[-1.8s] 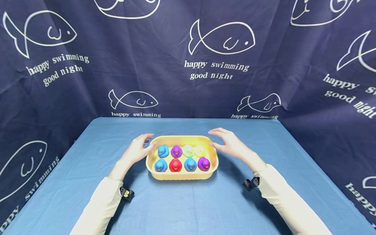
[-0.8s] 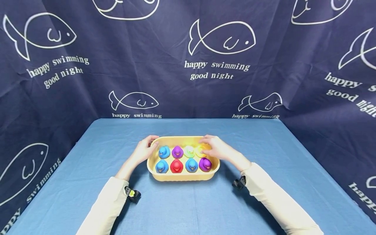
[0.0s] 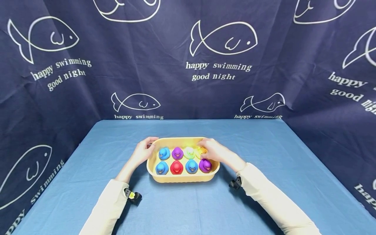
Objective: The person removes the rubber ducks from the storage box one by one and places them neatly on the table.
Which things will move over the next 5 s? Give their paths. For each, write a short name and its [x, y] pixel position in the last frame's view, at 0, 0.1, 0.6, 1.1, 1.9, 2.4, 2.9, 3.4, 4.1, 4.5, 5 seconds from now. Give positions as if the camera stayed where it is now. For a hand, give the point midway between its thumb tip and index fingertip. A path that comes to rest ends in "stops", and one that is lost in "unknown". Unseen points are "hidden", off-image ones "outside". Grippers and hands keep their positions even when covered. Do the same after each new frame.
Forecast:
yellow rubber duck: [201, 152] [201, 152] [201, 152] [202, 149] [208, 142] [215, 141] [221, 142] [224, 147] [223, 151] stops
right hand: [202, 151] [202, 152] [204, 153] [205, 148] [211, 142] [217, 141] [225, 141] [228, 146] [227, 151] stops

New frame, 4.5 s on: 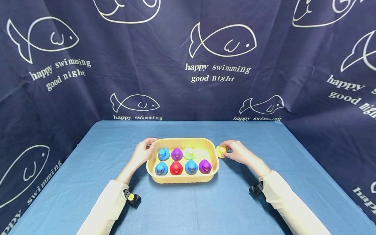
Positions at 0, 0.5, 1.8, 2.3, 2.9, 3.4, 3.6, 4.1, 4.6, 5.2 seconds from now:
right hand: [225, 152] [224, 152] [207, 144] [198, 148] [192, 151] [192, 152] [193, 154] [193, 155] [193, 152] [195, 149]

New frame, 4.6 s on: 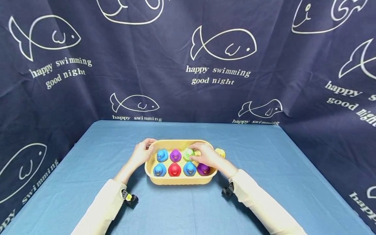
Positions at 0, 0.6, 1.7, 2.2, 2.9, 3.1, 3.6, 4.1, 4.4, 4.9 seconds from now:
light green rubber duck: [189, 155] [191, 150] [204, 146] [210, 145] [219, 146] [222, 147] [227, 149] [231, 151] [232, 152] [232, 154]
right hand: [192, 154] [194, 150] [208, 146] [215, 144] [225, 145] [227, 146] [232, 148] [237, 150] [238, 152] [238, 153]

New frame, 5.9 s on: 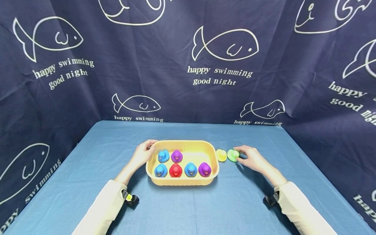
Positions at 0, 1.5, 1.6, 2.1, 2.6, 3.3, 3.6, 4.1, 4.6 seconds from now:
right hand: [239, 154] [212, 147] [210, 147] [200, 150] [189, 151] [180, 155] [178, 157] stops

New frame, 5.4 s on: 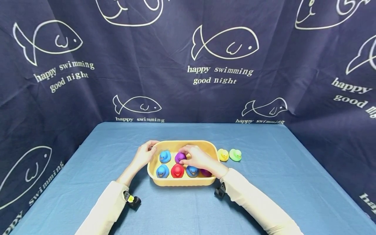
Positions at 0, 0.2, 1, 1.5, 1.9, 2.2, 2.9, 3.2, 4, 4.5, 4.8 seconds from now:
purple rubber duck: [180, 158] [182, 157] [188, 155] [195, 153] [202, 150] [205, 150] [213, 147] [214, 147] [222, 146] [228, 148] [231, 149]
right hand: [182, 158] [183, 157] [190, 156] [198, 153] [205, 151] [209, 150] [216, 146] [218, 147] [227, 145] [232, 147] [236, 148]

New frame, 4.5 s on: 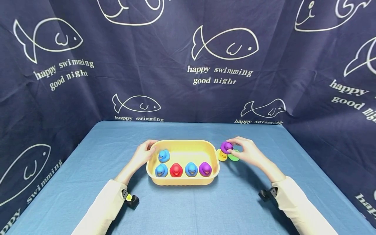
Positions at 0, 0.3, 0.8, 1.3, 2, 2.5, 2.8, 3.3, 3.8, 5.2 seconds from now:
purple rubber duck: [227, 148] [230, 149] [235, 150] [240, 149] [245, 150] [248, 153] stops
right hand: [231, 147] [235, 148] [240, 149] [245, 148] [251, 150] [253, 152] [254, 153] [253, 154] [252, 154] [242, 145]

